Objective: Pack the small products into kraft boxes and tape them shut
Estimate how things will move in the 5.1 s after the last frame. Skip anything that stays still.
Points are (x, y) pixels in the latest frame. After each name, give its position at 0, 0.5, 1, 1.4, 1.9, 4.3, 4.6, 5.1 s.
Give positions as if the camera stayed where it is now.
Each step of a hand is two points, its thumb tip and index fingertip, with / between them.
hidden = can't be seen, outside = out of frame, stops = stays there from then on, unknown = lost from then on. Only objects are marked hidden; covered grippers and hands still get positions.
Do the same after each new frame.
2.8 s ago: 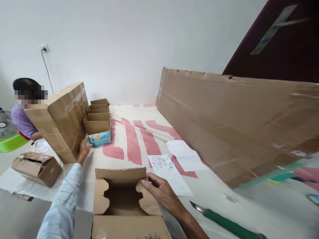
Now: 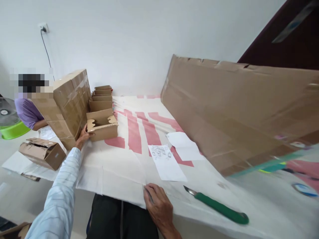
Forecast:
kraft box with purple product: (43, 153) (43, 153) (43, 153) (43, 153) (43, 153) hidden (51, 155) (61, 159)
right hand: (146, 190)/(143, 188) (148, 189)/(143, 187) (149, 190)/(145, 189) (148, 200)/(145, 197) (148, 190)/(142, 187) (176, 195)/(177, 181) stops

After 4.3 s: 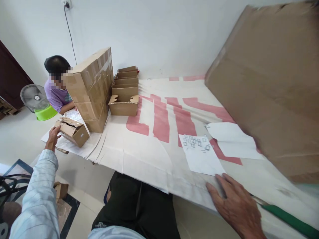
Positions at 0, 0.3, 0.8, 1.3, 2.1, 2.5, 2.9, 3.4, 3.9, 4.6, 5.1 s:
kraft box with purple product: hidden (76, 133) (85, 137) (114, 146) (132, 158) (134, 160) (135, 160) (136, 161) (135, 160) (137, 159) (136, 150)
scrap of clear tape: hidden hidden hidden hidden hidden hidden hidden hidden hidden (165, 147) (204, 158)
right hand: (207, 184)/(211, 172) (208, 185)/(212, 172) (208, 183)/(211, 173) (208, 182)/(212, 173) (174, 158)/(169, 152) (158, 154)/(153, 149) (156, 153)/(153, 151) (156, 150)/(157, 155) (161, 145)/(161, 150) (169, 139)/(168, 145) (219, 153)/(210, 158)

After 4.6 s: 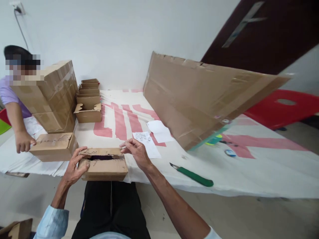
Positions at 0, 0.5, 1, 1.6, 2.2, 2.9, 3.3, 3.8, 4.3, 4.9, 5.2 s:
kraft box with purple product: (104, 164) (102, 156) (102, 156) (102, 156) (105, 160) stops
scrap of clear tape: (121, 147) (146, 150) (188, 146) (182, 151) (172, 155) (133, 177) (133, 174) (130, 179) (130, 179) (131, 182) (134, 185)
left hand: (87, 163)/(89, 159) (90, 154)/(87, 147) (91, 154)/(88, 147) (91, 155)/(88, 148) (106, 172)/(108, 166) (134, 178)/(138, 174) (132, 184)/(138, 169) (132, 180)/(133, 180) (134, 183)/(129, 177) (132, 182)/(130, 180) (139, 189)/(139, 184)
right hand: (122, 141)/(123, 146) (152, 145)/(149, 149) (190, 146)/(187, 147) (182, 154)/(180, 155) (177, 153)/(173, 154) (136, 184)/(133, 179) (137, 179)/(132, 179) (135, 181)/(131, 181) (134, 186)/(127, 180) (134, 184)/(131, 185) (136, 185)/(132, 190)

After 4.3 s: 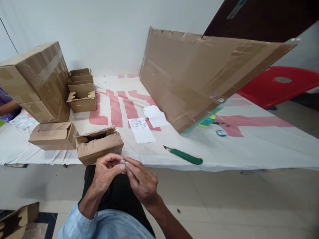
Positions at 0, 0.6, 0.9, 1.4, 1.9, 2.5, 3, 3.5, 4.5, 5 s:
scrap of clear tape: (123, 162) (123, 165) (126, 168) (128, 171) (126, 174) (135, 162) (178, 135) hidden hidden hidden
left hand: (126, 166)/(123, 161) (124, 164)/(123, 163) (130, 171)/(132, 166) (131, 177)/(133, 173) (134, 179)/(126, 185) (133, 171)/(139, 164) (74, 159)/(74, 154) (75, 153)/(75, 146) (85, 169)/(78, 140) (82, 142)/(83, 139)
right hand: (127, 168)/(120, 163) (126, 167)/(124, 168) (129, 167)/(125, 172) (126, 173)/(122, 174) (126, 171)/(127, 185) (137, 160)/(131, 163) (179, 138)/(176, 136) (182, 140)/(182, 146) (118, 139)/(118, 134) (117, 132)/(118, 136)

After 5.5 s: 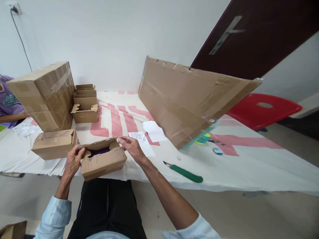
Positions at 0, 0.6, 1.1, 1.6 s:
right hand: (118, 139)/(117, 140) (118, 142)/(117, 138) (117, 136)/(114, 133) (117, 134)/(115, 137)

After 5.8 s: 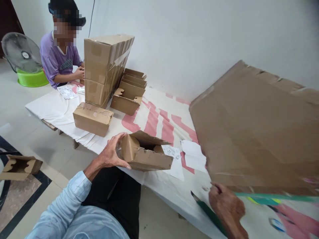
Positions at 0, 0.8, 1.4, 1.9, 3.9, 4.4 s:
kraft box with purple product: (146, 152) (148, 152) (155, 157) (160, 160) (127, 141) (126, 142)
left hand: (131, 172)/(125, 133) (128, 168)/(129, 135) (143, 182)/(145, 142) (145, 183)/(150, 144) (121, 144)/(115, 129) (121, 146)/(113, 130)

